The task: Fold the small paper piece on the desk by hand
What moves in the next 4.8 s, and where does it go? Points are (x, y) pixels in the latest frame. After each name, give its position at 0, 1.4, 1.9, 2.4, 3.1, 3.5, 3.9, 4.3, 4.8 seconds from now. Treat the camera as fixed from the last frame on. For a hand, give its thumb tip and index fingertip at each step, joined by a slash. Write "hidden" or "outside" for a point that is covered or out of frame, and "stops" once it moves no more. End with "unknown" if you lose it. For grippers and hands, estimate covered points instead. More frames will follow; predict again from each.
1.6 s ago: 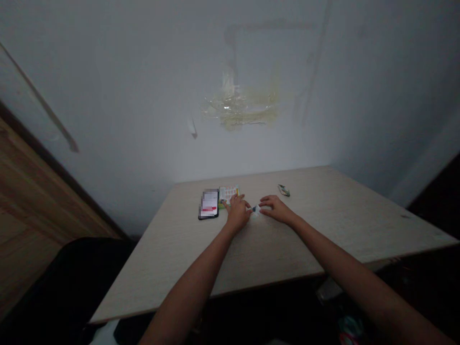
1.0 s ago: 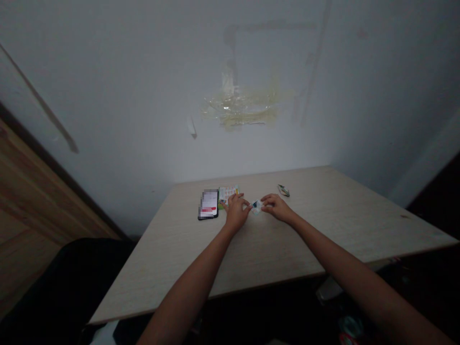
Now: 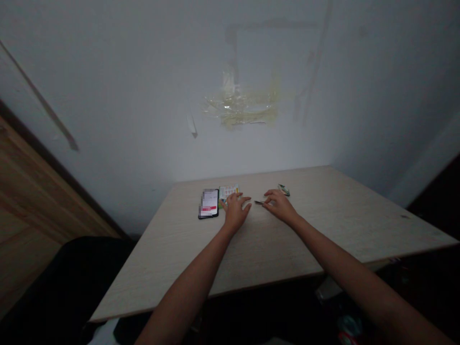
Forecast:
left hand: (250, 204)/(251, 199) (254, 213)/(254, 208) (253, 209)/(252, 210) (253, 208)/(251, 210) (253, 208)/(249, 210) (253, 209)/(249, 210) (251, 206)/(250, 205) (253, 212)/(257, 209) (255, 213)/(258, 210)
right hand: (263, 204)/(265, 205) (260, 210)/(259, 210) (260, 208)/(260, 209) (261, 207)/(262, 208) (260, 207)/(264, 208) (260, 207)/(260, 204) (259, 208)/(253, 208) stops

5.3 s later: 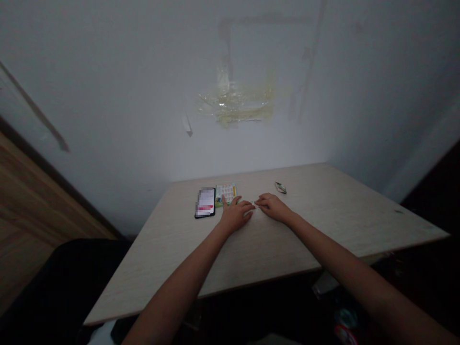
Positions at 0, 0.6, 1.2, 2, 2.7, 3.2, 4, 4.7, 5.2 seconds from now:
left hand: (252, 213)/(257, 209) (252, 214)/(258, 209) (252, 213)/(257, 208) (253, 215)/(258, 211) (251, 212)/(254, 207) (250, 212)/(254, 206) (250, 213)/(255, 207) (250, 213)/(249, 202) (249, 212)/(251, 204)

